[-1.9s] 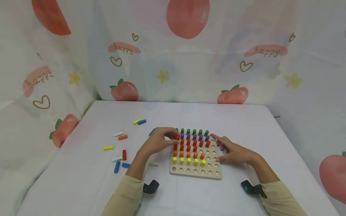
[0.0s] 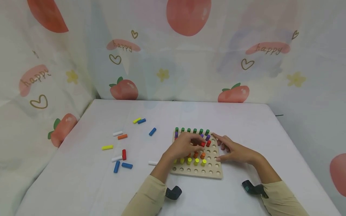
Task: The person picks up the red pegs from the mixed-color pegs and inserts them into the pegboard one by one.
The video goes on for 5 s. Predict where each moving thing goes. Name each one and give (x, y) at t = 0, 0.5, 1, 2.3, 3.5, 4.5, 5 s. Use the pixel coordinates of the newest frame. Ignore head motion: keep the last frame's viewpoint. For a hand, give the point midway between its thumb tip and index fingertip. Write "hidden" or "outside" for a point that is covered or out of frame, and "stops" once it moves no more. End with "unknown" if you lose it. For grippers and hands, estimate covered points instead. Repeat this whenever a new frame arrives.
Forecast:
left hand: (210, 145) (211, 148) (211, 148) (211, 149) (211, 148) (201, 146) (184, 144)

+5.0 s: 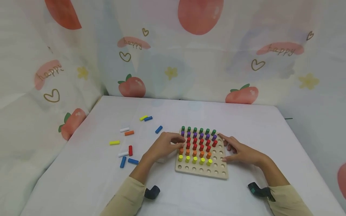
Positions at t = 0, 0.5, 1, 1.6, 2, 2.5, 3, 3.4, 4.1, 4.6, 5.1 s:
red peg: (130, 151) (130, 151) (131, 152) (132, 153) (130, 151) (129, 148) (129, 147) (128, 146) (152, 135) (170, 132) (184, 133)
left hand: (191, 143) (173, 144) (155, 145) (140, 148) (135, 150) (135, 148) (139, 146) (136, 147) (160, 137) (177, 134) (192, 135)

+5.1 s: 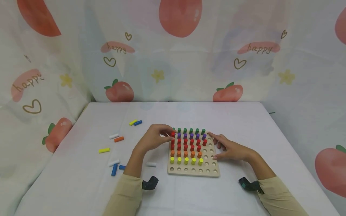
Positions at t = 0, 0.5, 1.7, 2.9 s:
red peg: (172, 134) (190, 138) (206, 145) hidden
left hand: (181, 136) (198, 139) (214, 146) unknown

